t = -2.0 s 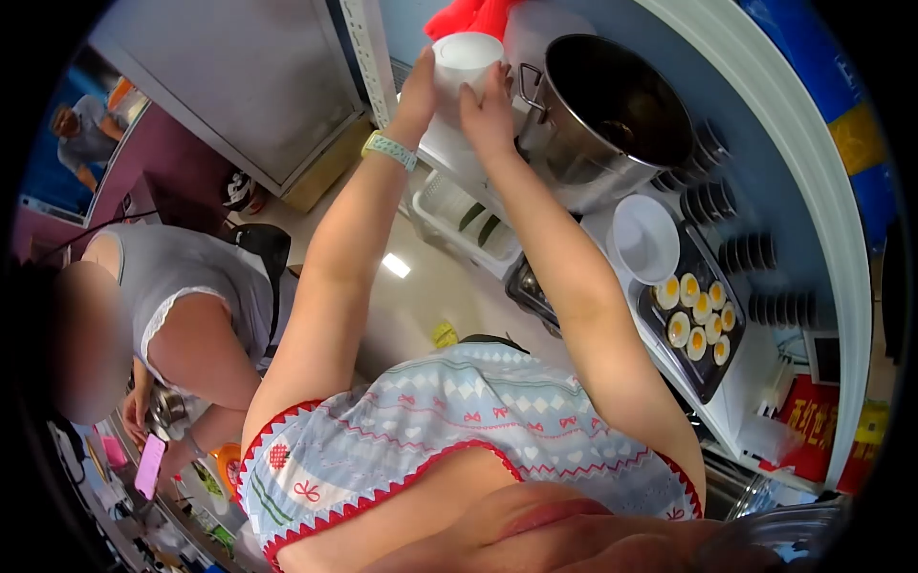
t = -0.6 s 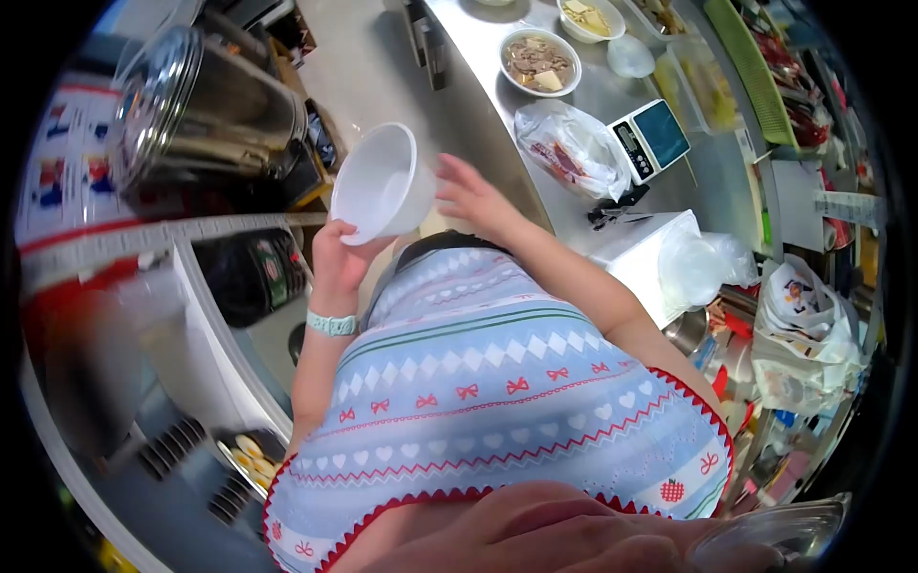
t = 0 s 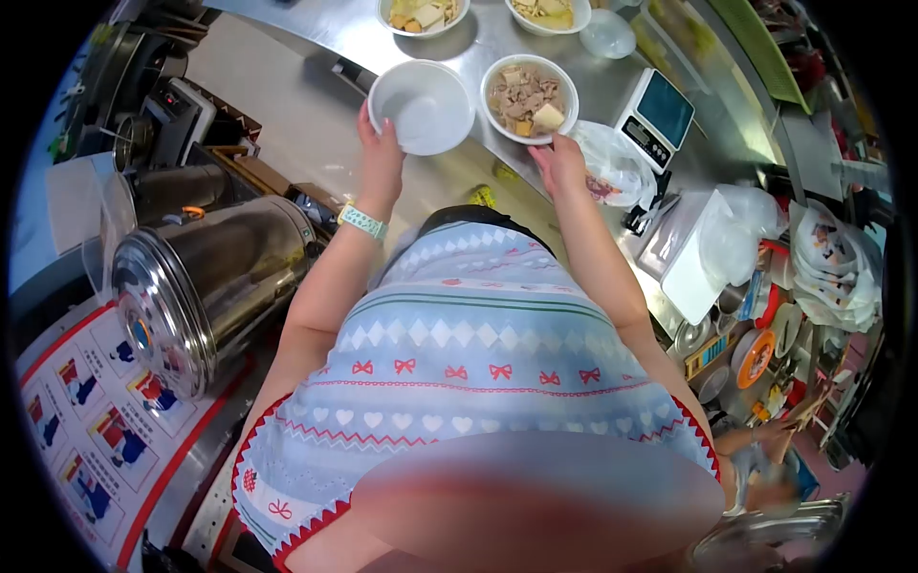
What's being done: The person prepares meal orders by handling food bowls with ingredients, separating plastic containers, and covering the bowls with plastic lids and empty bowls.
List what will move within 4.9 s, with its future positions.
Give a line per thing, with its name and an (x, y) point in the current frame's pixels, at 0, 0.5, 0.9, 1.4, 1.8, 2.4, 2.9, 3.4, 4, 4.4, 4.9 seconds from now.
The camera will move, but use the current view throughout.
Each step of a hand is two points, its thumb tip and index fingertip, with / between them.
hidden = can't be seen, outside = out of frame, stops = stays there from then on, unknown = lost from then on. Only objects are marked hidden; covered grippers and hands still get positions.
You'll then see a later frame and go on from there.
white plastic bowl for broth: (422, 107) (442, 67) (445, 65) (445, 66) (446, 64) (469, 79) stops
white bowl of meat and tofu: (529, 99) (535, 92) (534, 90) (536, 90) (542, 88) (555, 92) (564, 88) (563, 91) (569, 88) (572, 87) (577, 88)
left hand: (389, 123)/(371, 103) (414, 88)/(405, 66) (416, 85)/(406, 61) (416, 85)/(406, 66) (418, 86)/(412, 73) (416, 65)/(415, 57) (514, 99)/(507, 105) (524, 96)/(514, 103) (528, 94)/(520, 96) (532, 80)/(524, 76) (530, 86)/(524, 84)
right hand: (553, 132)/(550, 131) (563, 138)/(562, 138) (563, 143)/(562, 144) (560, 140)/(556, 141) (569, 136)/(567, 137) (587, 139)/(586, 138) (612, 130)/(608, 128) (608, 111)/(602, 111) (612, 108)/(608, 106) (607, 113)/(604, 112) (625, 112)/(620, 111)

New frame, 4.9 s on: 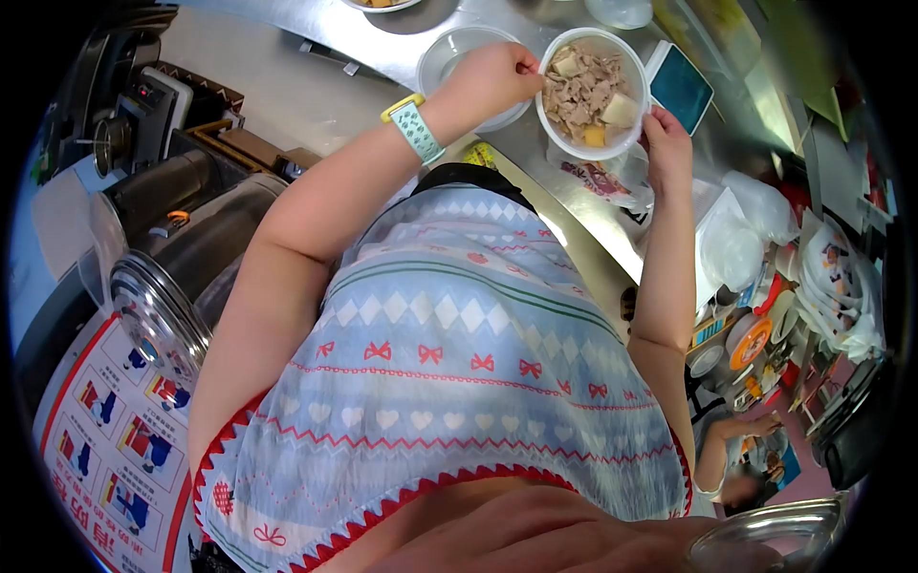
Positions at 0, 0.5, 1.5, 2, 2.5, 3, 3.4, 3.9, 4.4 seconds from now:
white bowl of meat and tofu: (592, 95) (522, 148) (509, 130) (506, 127) stops
left hand: (537, 82)/(529, 76) (461, 159)/(458, 160) (449, 138)/(449, 139) (447, 132)/(447, 134) (446, 127)/(446, 131) (447, 124)/(450, 130) stops
right hand: (642, 113)/(636, 109) (582, 151)/(578, 145) (571, 129)/(566, 125) (568, 123)/(563, 119) (570, 120)/(566, 118) (569, 116)/(565, 115) stops

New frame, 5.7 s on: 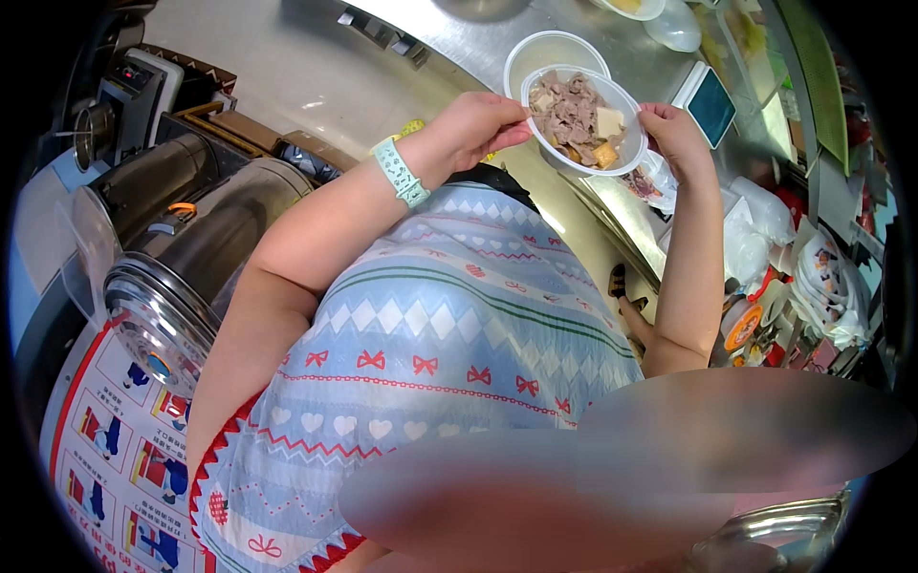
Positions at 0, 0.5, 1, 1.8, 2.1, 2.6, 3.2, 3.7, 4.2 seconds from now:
white bowl of meat and tofu: (585, 122) (587, 122) (587, 123) (587, 125) (586, 125) (582, 121) (636, 85) (618, 53) (618, 53)
left hand: (524, 110)/(529, 117) (525, 108)/(530, 116) (524, 105)/(529, 115) (524, 106)/(529, 116) (524, 105)/(528, 115) (531, 125)/(529, 126) (633, 64)/(624, 56) (788, 343)/(798, 362) (655, 487)/(660, 485)
right hand: (638, 113)/(631, 117) (638, 114)/(632, 116) (638, 113)/(632, 117) (640, 113)/(634, 122) (639, 113)/(634, 120) (640, 133)/(636, 127) (684, 132)/(682, 125) (675, 256)/(669, 252) (584, 420)/(590, 421)

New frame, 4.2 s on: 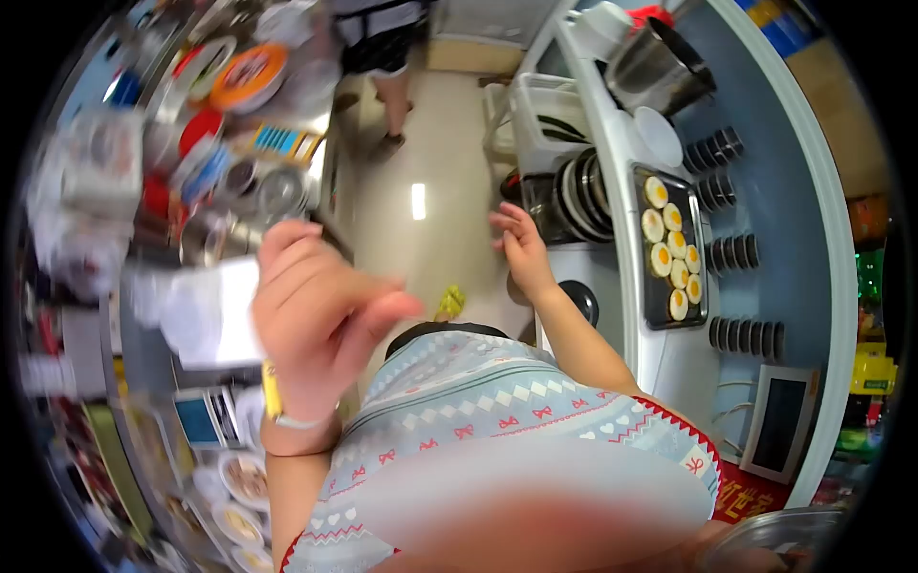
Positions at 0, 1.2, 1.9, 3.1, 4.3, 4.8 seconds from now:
white bowl of meat and tofu: (247, 480) (247, 480) (247, 480) (298, 409) (288, 442) (383, 548)
empty white plastic bowl: (608, 24) outside (669, 199) (298, 508) (296, 545) outside
left hand: (404, 292)/(386, 288) outside (614, 256)/(608, 266) (298, 489)/(296, 485) (292, 525)/(288, 517) outside
right hand: (498, 238)/(495, 213) outside/(625, 2) (559, 273)/(558, 286) (278, 415)/(279, 410) (278, 464)/(273, 459) outside

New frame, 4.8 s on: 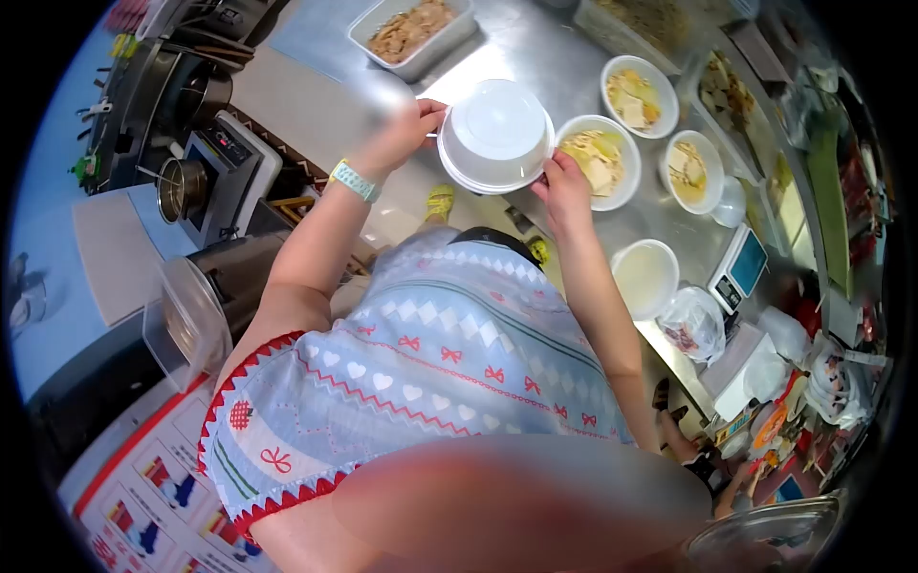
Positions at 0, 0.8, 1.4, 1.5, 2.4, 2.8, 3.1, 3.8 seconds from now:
white bowl of meat and tofu: (495, 150) (432, 117) (403, 125) (401, 128) (384, 132) (414, 111) (423, 90) (491, 95)
empty white plastic bowl: (496, 130) (365, 74) (340, 95) (328, 99) (279, 96) (309, 73) (357, 42) (612, 101)
left hand: (447, 113)/(454, 115) (409, 134)/(436, 137) (401, 120)/(423, 107) (397, 124)/(419, 110) (378, 113)/(410, 97) (388, 93)/(431, 84) (399, 82)/(443, 73) (461, 93)/(470, 82)
right hand: (546, 158)/(538, 149) (415, 124)/(431, 72) (409, 115)/(416, 68) (397, 129)/(398, 79) (376, 149)/(349, 95) (406, 124)/(385, 62) (469, 76)/(516, 38) (660, 206)/(650, 151)

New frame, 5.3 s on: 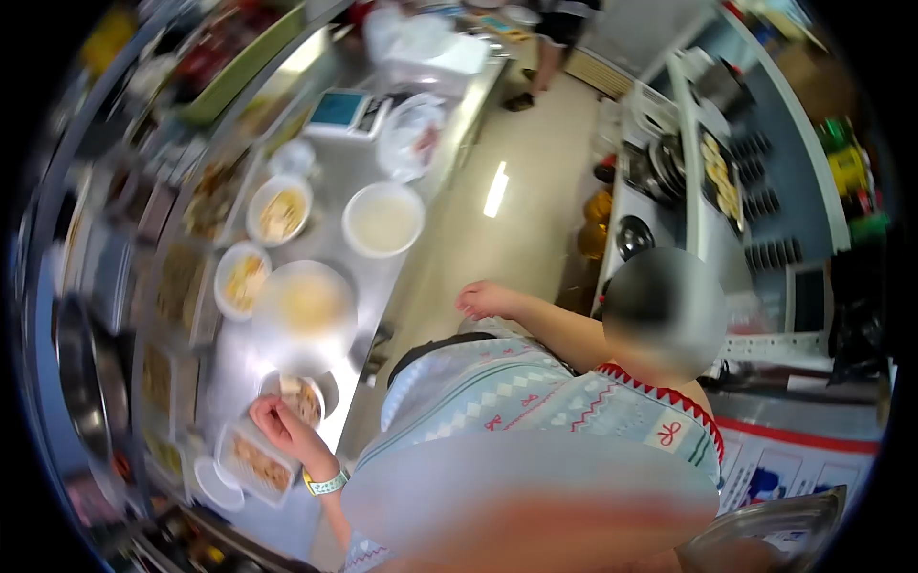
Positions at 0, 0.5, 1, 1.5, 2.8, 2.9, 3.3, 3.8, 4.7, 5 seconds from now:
empty white plastic bowl: hidden hidden (698, 27) (701, 43) (702, 39) (697, 40) (678, 57) (630, 97) (390, 438) (385, 502)
left hand: (280, 404)/(277, 398) (668, 41)/(710, 38) (651, 26)/(654, 23) (691, 44)/(690, 42) (701, 75)/(706, 90) (697, 80)/(699, 93) (657, 102)/(651, 109) (599, 174)/(578, 192) (419, 425)/(408, 432) (410, 488)/(401, 482)
right hand: (462, 296)/(458, 303) (604, 137)/(597, 143) (687, 99)/(686, 99) (697, 58)/(703, 67) (677, 65)/(684, 78) (663, 63)/(669, 74) (639, 92)/(640, 105) (525, 135)/(511, 144) (373, 366)/(368, 367) (336, 397)/(329, 375)

